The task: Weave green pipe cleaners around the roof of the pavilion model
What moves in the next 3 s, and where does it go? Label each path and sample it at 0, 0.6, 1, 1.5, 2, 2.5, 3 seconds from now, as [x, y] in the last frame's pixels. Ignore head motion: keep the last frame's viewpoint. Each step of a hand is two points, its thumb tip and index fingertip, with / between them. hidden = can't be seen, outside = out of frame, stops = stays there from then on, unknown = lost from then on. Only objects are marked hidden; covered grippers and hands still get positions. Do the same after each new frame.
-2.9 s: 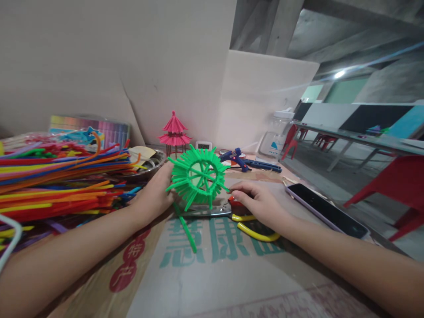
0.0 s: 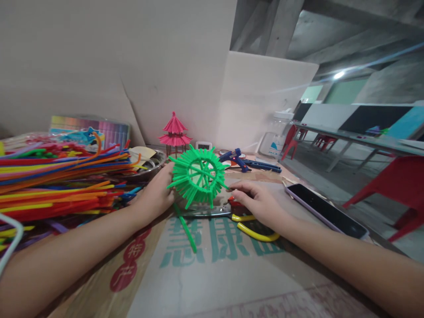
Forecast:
left hand: [182, 184]/[193, 173] [184, 185]/[194, 174] [185, 186]/[194, 175] [184, 185]/[194, 174] [184, 184]/[191, 177] [191, 186]/[184, 178] [185, 182]/[192, 175]
right hand: [232, 192]/[226, 195] [232, 191]/[227, 195] [232, 191]/[225, 194] [232, 191]/[226, 195] [235, 185]/[229, 187] stops

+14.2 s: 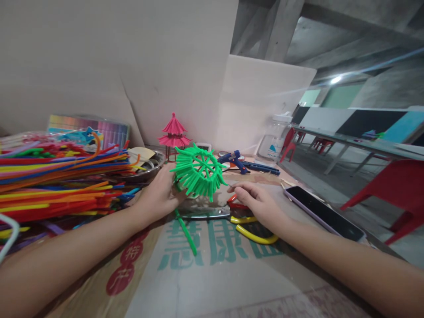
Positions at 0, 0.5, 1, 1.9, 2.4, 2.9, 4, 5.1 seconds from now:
short brown stick: [231, 186] [229, 188] [229, 189] [232, 183] [229, 186] [229, 186] [223, 193] [222, 194]
right hand: [233, 189]/[228, 196] [233, 191]/[226, 197] [232, 191]/[227, 199] [233, 185]/[228, 191] [233, 191]/[225, 195] [231, 191]/[223, 193] [224, 199]/[218, 197] [223, 201]/[218, 199]

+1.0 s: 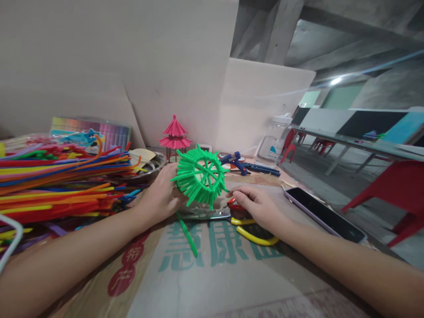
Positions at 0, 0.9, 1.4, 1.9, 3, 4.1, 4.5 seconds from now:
left hand: [186, 191]/[194, 173] [194, 191]/[193, 175] [194, 192]/[188, 181] unknown
right hand: [233, 193]/[227, 201] [234, 187]/[228, 192] [233, 192]/[225, 196] [231, 193]/[223, 195] [224, 201]/[218, 199] stops

